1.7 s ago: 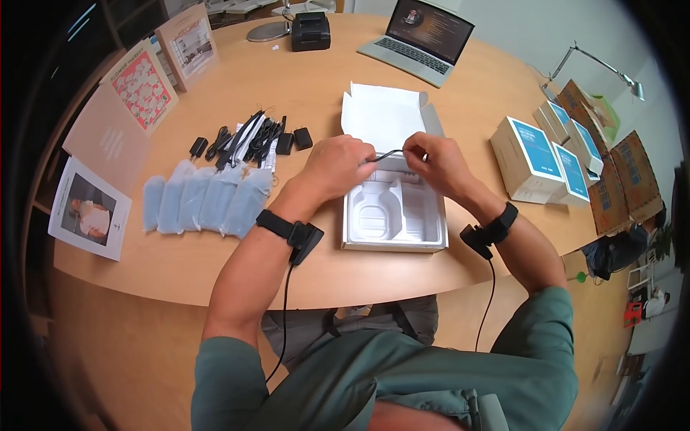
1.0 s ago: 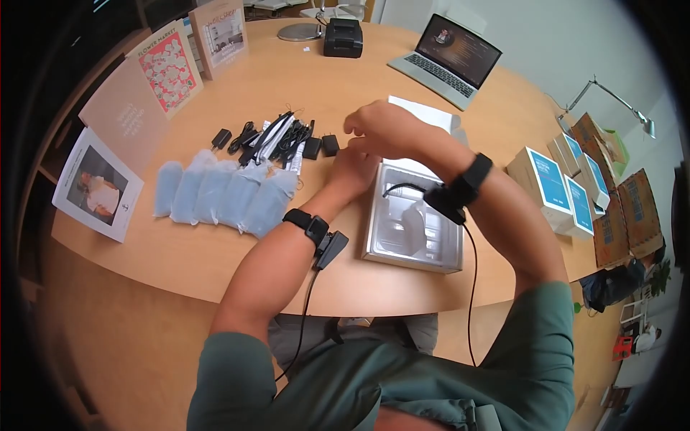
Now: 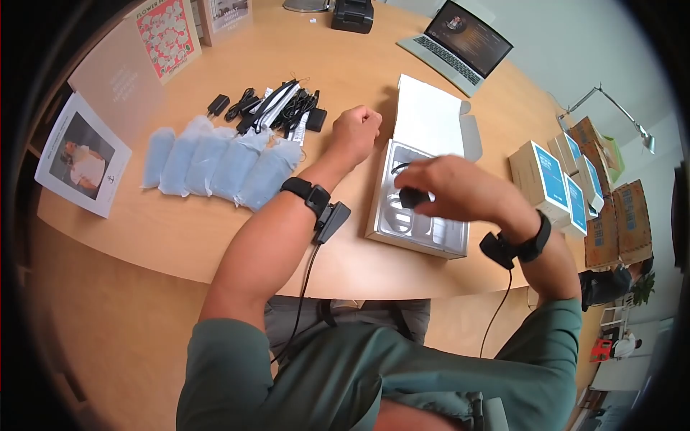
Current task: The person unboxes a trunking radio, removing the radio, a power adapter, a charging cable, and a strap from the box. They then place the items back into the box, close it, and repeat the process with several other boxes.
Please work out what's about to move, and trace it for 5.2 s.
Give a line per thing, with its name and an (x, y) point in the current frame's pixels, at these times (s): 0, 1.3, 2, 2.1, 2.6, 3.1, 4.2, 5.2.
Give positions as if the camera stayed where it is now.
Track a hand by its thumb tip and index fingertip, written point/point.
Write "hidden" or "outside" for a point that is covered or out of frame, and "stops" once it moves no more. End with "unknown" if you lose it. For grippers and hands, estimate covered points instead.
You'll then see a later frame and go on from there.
black power adapter: (413, 197) (400, 217) stops
coiled black charging cable: (296, 111) (293, 114) (440, 159) (438, 165) (432, 177) stops
radio in translucent wrap: (270, 175) (270, 175) (270, 175) (270, 175) (270, 175) (270, 175) (293, 195) (503, 164)
left hand: (378, 116)/(377, 125) (392, 127)/(388, 118) (380, 122)/(379, 130) (379, 122)/(379, 130) (381, 121)/(382, 130) (382, 125)/(382, 131) (307, 212)/(292, 161) (507, 188)/(526, 135)
right hand: (418, 205)/(403, 187) (301, 112)/(300, 103) (460, 180)/(459, 163) (459, 185)/(457, 169) (459, 188)/(457, 177) (471, 177)/(476, 179) (465, 182)/(462, 172) (494, 196)/(484, 167)

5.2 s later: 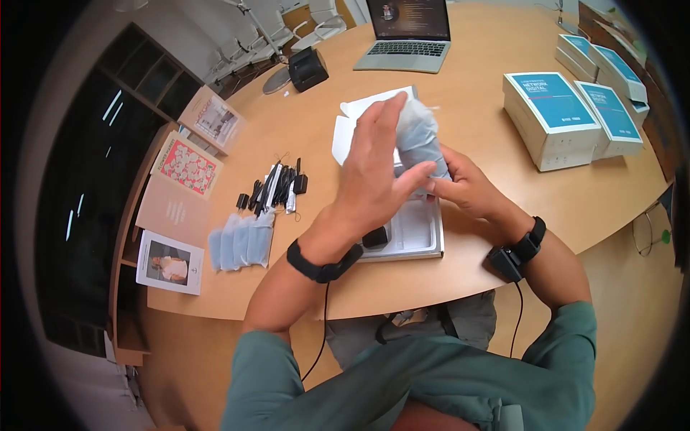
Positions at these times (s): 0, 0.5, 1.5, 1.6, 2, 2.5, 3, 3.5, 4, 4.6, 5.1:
white and blue radio box: (404, 215) (404, 215) (404, 215) (390, 196) (389, 195) (389, 200) (391, 203) (395, 221) (396, 218) (382, 205) (403, 190)
radio in translucent wrap: (419, 142) (397, 172) (413, 220) (413, 220) (413, 220) (413, 220) (413, 220) hidden hidden hidden hidden
left hand: (429, 167)/(399, 102) (405, 165)/(390, 141) (328, 137)/(332, 137) (319, 138)/(334, 146) (337, 163)/(341, 147) (339, 195)/(338, 183) (339, 198)/(334, 178) (335, 202)/(343, 197) (358, 205)/(361, 188) (334, 187)/(344, 172) (401, 219)/(422, 204)
right hand: (425, 182)/(410, 156) (437, 167)/(433, 155) (426, 171)/(427, 136) (428, 157)/(431, 126) (429, 158)/(423, 133) (427, 189)/(409, 160) (428, 190)/(419, 160) (426, 186)/(412, 169) (426, 170)/(427, 161) (418, 203)/(407, 163) (423, 195)/(414, 165)

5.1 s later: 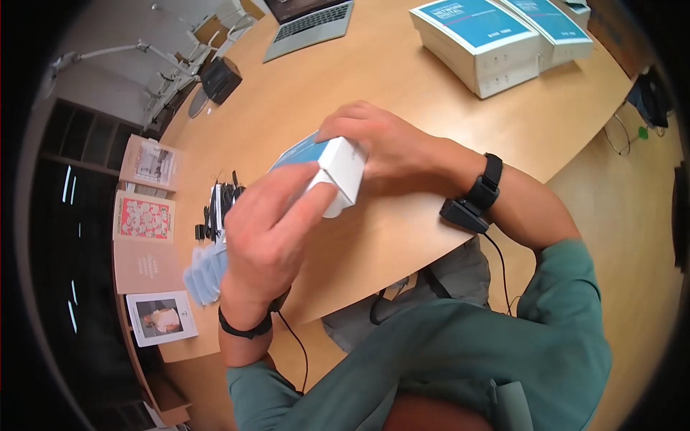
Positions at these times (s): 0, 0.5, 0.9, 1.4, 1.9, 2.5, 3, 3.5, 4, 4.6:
white and blue radio box: (323, 172) (300, 168) (289, 146) (288, 143) (287, 146) (282, 158) (289, 161) (229, 113) (194, 157) (189, 169)
left hand: (313, 211)/(327, 188) (331, 176)/(348, 148) (230, 173)/(219, 144) (208, 159)/(215, 143) (219, 171)/(223, 147) (261, 193)/(240, 159) (311, 204)/(301, 163) (251, 126)/(264, 95) (207, 176)/(210, 150) (381, 125)/(377, 96)
right hand: (345, 170)/(322, 142) (347, 167)/(317, 125) (343, 153)/(308, 108) (342, 151)/(306, 97) (345, 147)/(310, 100) (347, 152)/(315, 109) (357, 152)/(326, 130) (365, 117)/(355, 108) (352, 132)/(340, 121) (493, 36)/(497, 19)

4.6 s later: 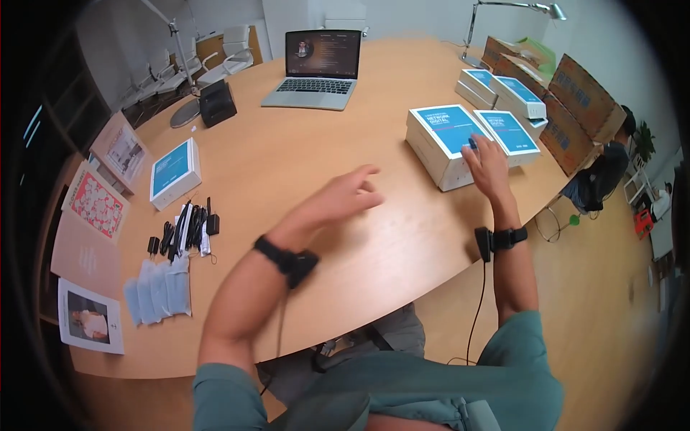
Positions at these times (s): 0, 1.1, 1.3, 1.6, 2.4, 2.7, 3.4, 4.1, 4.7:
white and blue radio box: (451, 136) (290, 185) (294, 192) (287, 196) (268, 223) (287, 234) (299, 242) stops
left hand: (380, 196)/(375, 174) (274, 235)/(280, 195) (269, 235)/(275, 208) (246, 223)/(249, 214) (186, 175)/(154, 148) (221, 188)/(196, 156) (233, 241)/(231, 240) (245, 272)/(250, 259) (245, 271)/(250, 257)
right hand: (466, 147)/(471, 135) (322, 166)/(310, 171) (321, 168)/(306, 174) (321, 172)/(310, 173) (311, 205)/(306, 193) (325, 227)/(323, 210) (318, 229)/(331, 217) (176, 219)/(168, 224) (175, 223)/(171, 226)

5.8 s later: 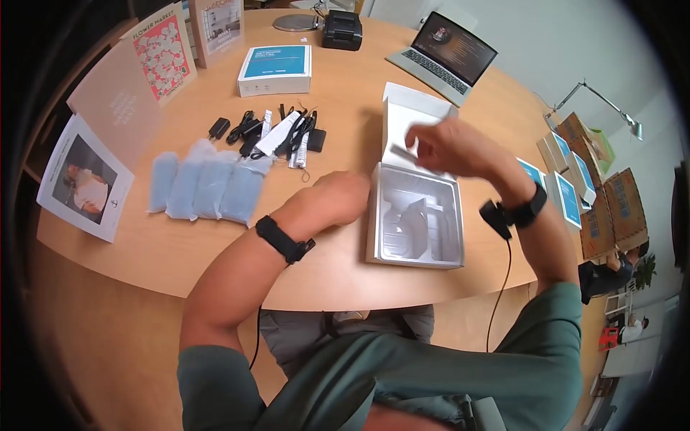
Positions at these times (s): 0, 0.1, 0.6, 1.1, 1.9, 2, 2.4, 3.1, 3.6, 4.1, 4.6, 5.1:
slim white accessory packet: (408, 154) (417, 180) (409, 198) (409, 198) (409, 198) (409, 198) (409, 198) (409, 198) hidden hidden hidden hidden
black strap: hidden hidden hidden (277, 138) (387, 144) (405, 151) (416, 184) (424, 195) (416, 194) (419, 196) (407, 193) (407, 193)
black power adapter: (316, 140) (316, 140) (316, 140) (316, 140) (316, 140) (316, 140) (316, 140) (316, 140) (316, 140) (316, 140) (317, 140) (333, 117)
left hand: (355, 201)/(350, 200) (357, 199)/(352, 197) (357, 202)/(352, 197) (351, 199)/(352, 193) (371, 133)/(367, 140) (395, 145)/(391, 148) (399, 180)/(398, 176) (392, 183)/(390, 187) (392, 184)/(389, 188) (391, 184)/(392, 188) (409, 238)/(411, 234) (399, 221)/(398, 216)
right hand: (421, 159)/(417, 150) (431, 184)/(428, 178) (388, 155)/(387, 151) (289, 131)/(283, 132) (414, 145)/(412, 143) (422, 155)/(419, 153) (442, 191)/(439, 185) (454, 190)/(450, 183) (448, 200)/(447, 197) (430, 176)/(431, 175) (328, 141)/(335, 128) (342, 130)/(349, 112)

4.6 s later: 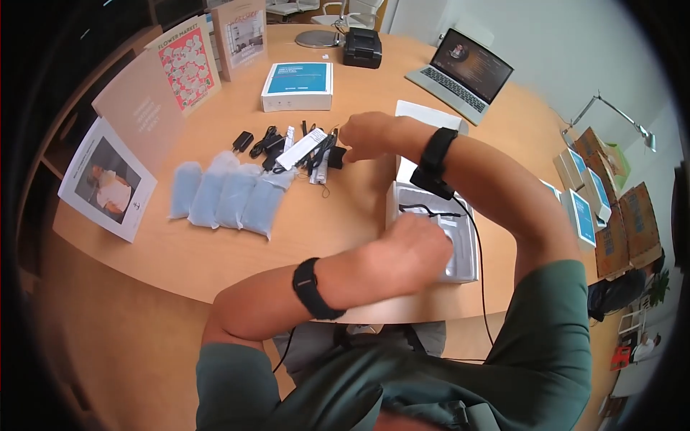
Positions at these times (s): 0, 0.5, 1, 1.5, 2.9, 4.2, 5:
black power adapter: (337, 157) (352, 136) (413, 255) stops
coiled black charging cable: (317, 153) (317, 153) (317, 153) (317, 153) (323, 147) (451, 212) (453, 215)
left hand: (422, 255)/(424, 252) (412, 239)/(411, 234) (422, 216)/(410, 209) (391, 200)/(388, 191) (320, 156)/(307, 155) (428, 216)/(435, 212) (439, 200)/(446, 195)
right hand: (348, 159)/(355, 146) (361, 149)/(368, 132) (424, 265)/(430, 246) (452, 245)/(450, 226) (478, 226)/(472, 213) (472, 231)/(470, 213) (472, 229)/(470, 207)

